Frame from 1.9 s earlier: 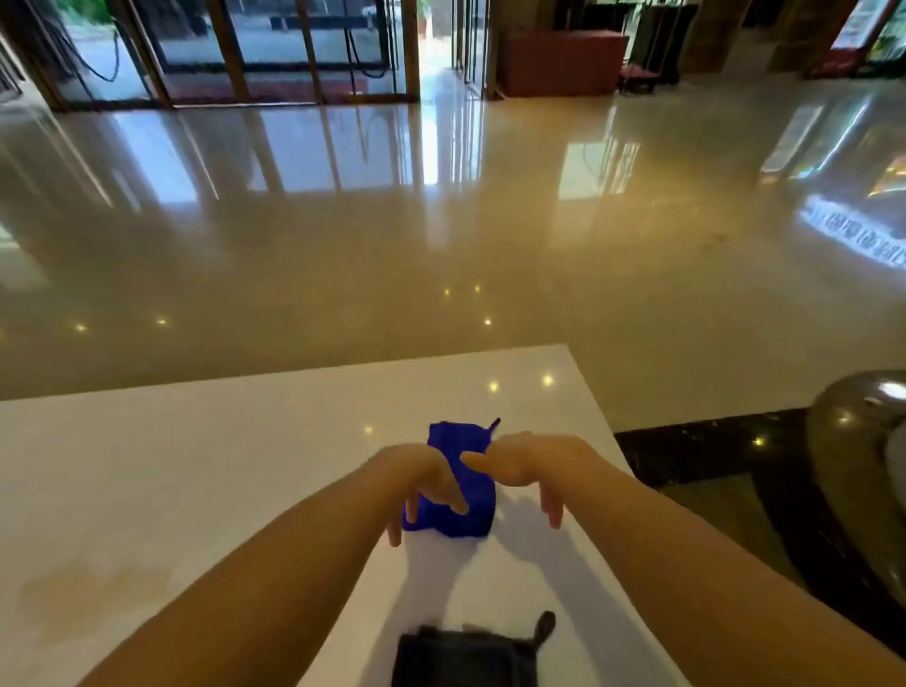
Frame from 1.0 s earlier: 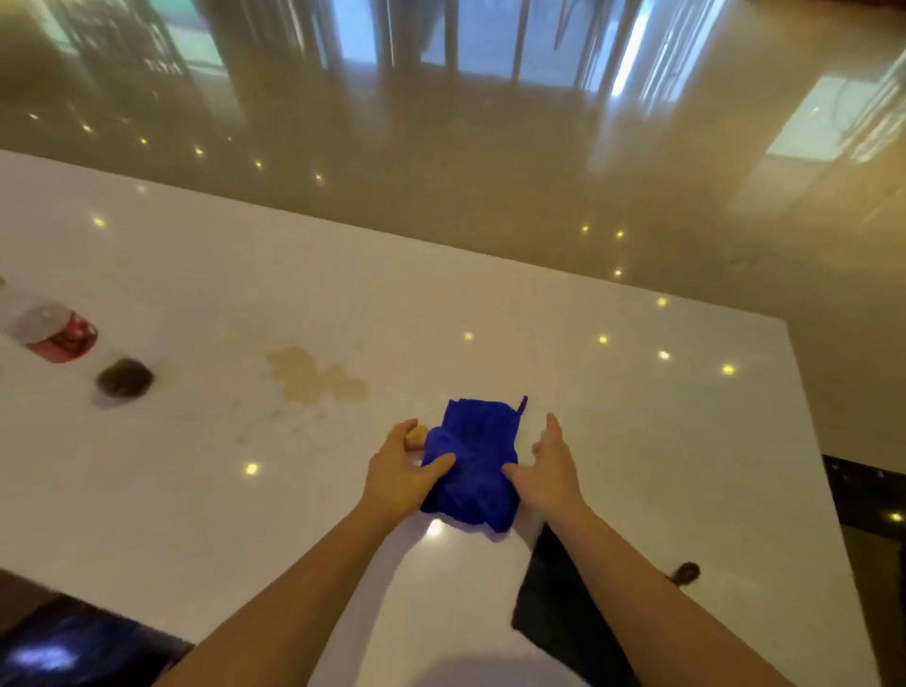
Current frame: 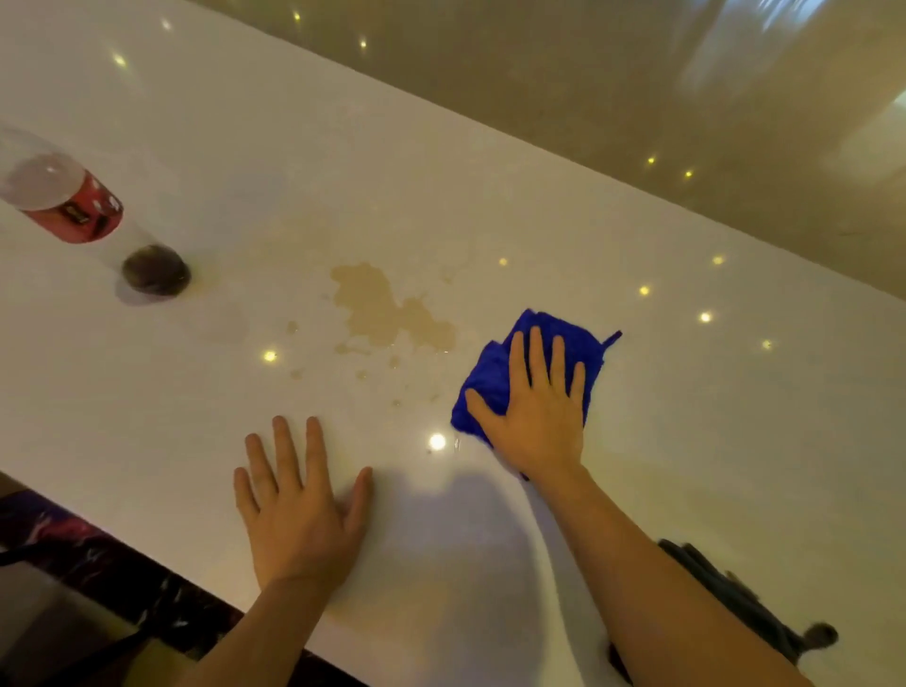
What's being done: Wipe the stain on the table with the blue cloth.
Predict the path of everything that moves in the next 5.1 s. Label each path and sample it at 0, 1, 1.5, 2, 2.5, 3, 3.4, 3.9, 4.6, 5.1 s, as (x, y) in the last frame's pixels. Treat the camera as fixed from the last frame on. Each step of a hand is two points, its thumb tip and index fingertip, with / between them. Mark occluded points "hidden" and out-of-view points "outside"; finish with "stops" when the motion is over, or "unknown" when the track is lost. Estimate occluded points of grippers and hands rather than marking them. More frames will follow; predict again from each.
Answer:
blue cloth: (529, 382) (492, 337) (313, 343) (386, 290) (462, 314) (496, 322) (537, 351) (511, 416) (480, 496) (536, 479)
left hand: (363, 472)/(305, 422) (364, 478)/(315, 432) (362, 475)/(311, 433) (359, 468)/(309, 425) (355, 472)/(308, 428) (363, 471)/(311, 424) (370, 475)/(310, 426) (371, 482)/(314, 423) (373, 466)/(365, 436) (551, 491)/(568, 458)
right hand: (471, 392)/(520, 338) (448, 373)/(459, 309) (294, 353)/(263, 338) (311, 306)/(347, 255) (389, 311)/(430, 273) (421, 316)/(465, 283) (475, 361)/(500, 315) (459, 450)/(466, 394) (426, 491)/(481, 434) (580, 502)/(587, 477)

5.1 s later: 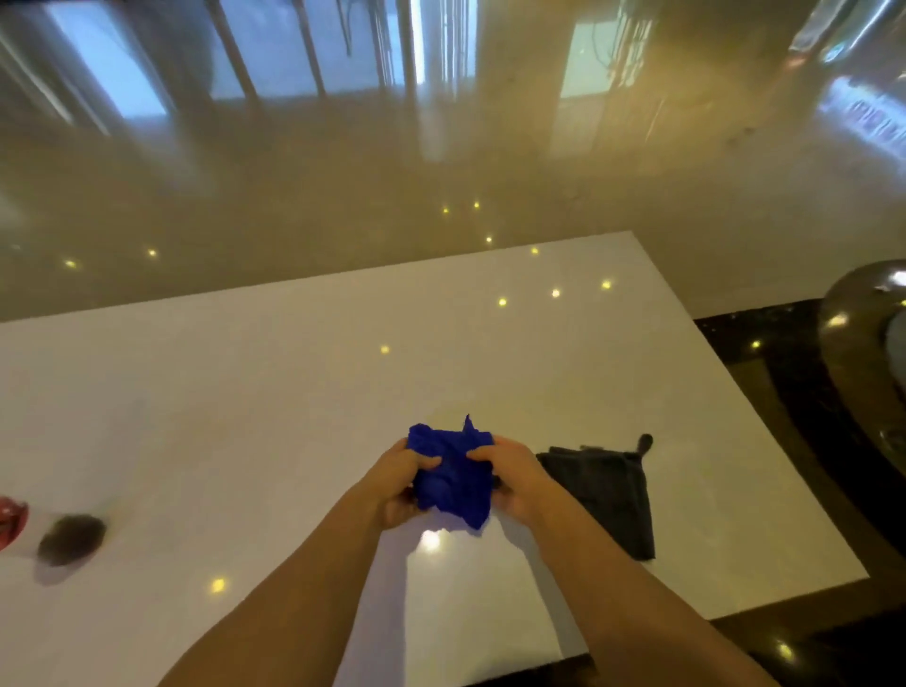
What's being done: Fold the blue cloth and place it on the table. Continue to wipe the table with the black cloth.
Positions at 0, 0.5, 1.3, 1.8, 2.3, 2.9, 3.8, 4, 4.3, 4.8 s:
blue cloth: (453, 473) (548, 338) stops
black cloth: (606, 496) (606, 496) (463, 495) (389, 396) (443, 614) (344, 542) (396, 497) (365, 437) (307, 593) (276, 531)
left hand: (443, 466)/(445, 442) (521, 364)/(505, 361) (423, 471)/(409, 460) (298, 562)/(238, 561) (301, 565)/(243, 563) (285, 588)/(229, 586) (300, 569)/(248, 563) (180, 600)/(108, 614) (171, 609)/(97, 621) (172, 607)/(100, 619)
right hand: (466, 461)/(463, 444) (616, 351)/(614, 335) (499, 454)/(491, 429) (345, 421)/(345, 384) outside/(367, 626) (302, 591)/(274, 562) (375, 546)/(341, 518) (331, 479)/(318, 437) (257, 660)/(233, 619) (228, 573)/(218, 526)

